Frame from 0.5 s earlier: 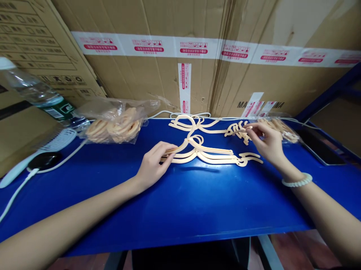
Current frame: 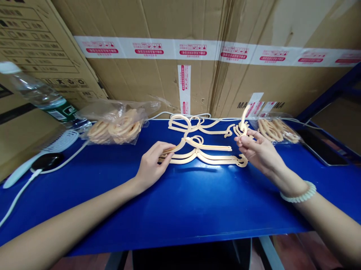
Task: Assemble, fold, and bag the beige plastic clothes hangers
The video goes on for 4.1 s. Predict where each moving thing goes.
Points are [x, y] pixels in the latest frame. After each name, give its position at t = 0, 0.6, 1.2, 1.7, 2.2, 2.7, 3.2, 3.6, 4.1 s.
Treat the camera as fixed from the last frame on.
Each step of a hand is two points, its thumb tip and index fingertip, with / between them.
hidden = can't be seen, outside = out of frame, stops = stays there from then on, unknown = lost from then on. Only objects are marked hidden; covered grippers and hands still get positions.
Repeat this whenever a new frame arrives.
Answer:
beige plastic hanger body: [185, 140] [188, 144] [193, 150] [194, 150] [193, 150] [190, 148] [188, 143] [190, 141] [196, 153]
beige hanger arm piece: [244, 120] [240, 134] [239, 136] [237, 135] [248, 132] [251, 133] [249, 133] [257, 130] [250, 155]
left hand: [171, 152]/[175, 148] [172, 152]/[176, 150] [172, 154]/[177, 152] [173, 155]/[178, 153] [174, 156]/[178, 154] [175, 157]/[179, 154] [174, 157]/[179, 153] [173, 157]/[177, 154] [174, 164]/[174, 166]
right hand: [239, 138]/[243, 136] [231, 146]/[232, 148] [229, 149]/[232, 150] [229, 148]/[235, 152] [231, 146]/[238, 148] [232, 146]/[239, 149] [231, 146]/[237, 147] [243, 137]/[242, 134] [250, 157]/[252, 156]

